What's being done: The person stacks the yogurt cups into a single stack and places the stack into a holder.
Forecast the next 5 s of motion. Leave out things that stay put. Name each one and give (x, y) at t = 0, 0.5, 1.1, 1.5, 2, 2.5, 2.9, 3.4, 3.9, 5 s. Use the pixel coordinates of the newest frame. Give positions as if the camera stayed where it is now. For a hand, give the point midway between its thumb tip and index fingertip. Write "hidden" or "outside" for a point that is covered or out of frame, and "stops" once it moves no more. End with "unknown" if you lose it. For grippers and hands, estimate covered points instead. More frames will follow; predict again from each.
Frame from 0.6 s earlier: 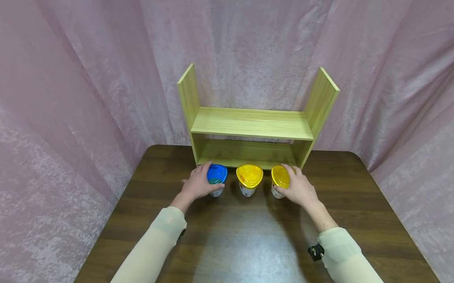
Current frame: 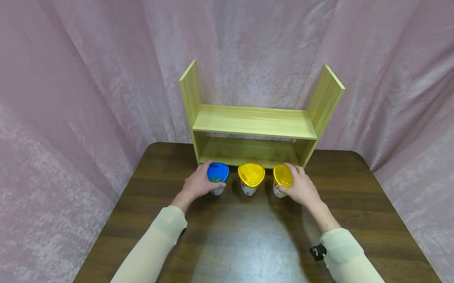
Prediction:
yogurt cup with yellow lid: (282, 180) (282, 179) (282, 180) (285, 178) (285, 172) (282, 165) (276, 161) (269, 157) (260, 157) (236, 158)
right hand: (278, 175) (278, 175) (279, 175) (282, 173) (281, 167) (278, 159) (271, 155) (264, 151) (254, 150) (230, 152)

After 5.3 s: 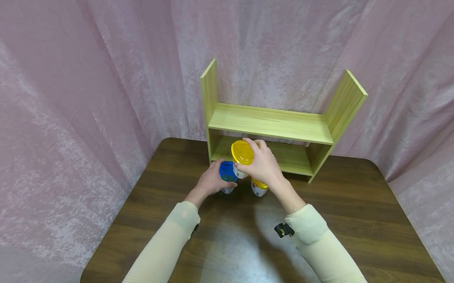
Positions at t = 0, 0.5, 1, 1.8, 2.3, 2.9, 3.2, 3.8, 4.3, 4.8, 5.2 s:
yogurt cup with yellow lid: (242, 158) (235, 158) (229, 157) stops
right hand: (237, 152) (230, 151) (224, 150) (219, 150) (220, 151) (236, 151) (247, 158) (253, 168) (254, 173) stops

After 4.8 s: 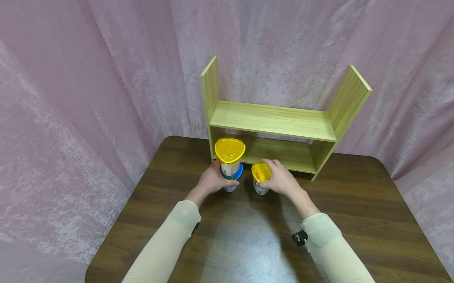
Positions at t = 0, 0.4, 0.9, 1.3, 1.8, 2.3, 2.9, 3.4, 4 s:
yogurt cup with yellow lid: (261, 178) (262, 178) (263, 176) (263, 173) (264, 164) (265, 152) (264, 145) (262, 137) (251, 133)
right hand: (256, 172) (257, 171) (258, 169) (259, 166) (259, 158) (261, 145) (259, 136) (257, 126) (246, 121)

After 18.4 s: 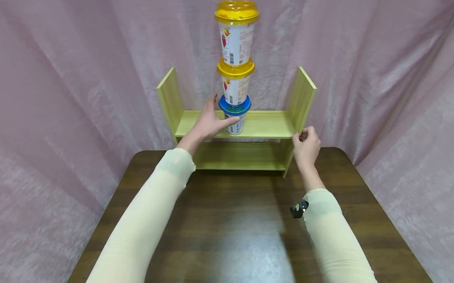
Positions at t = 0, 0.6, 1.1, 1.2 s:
left hand: (225, 104) (211, 132) (213, 149) (214, 152)
right hand: (297, 133) (292, 130) (246, 147) (243, 150)

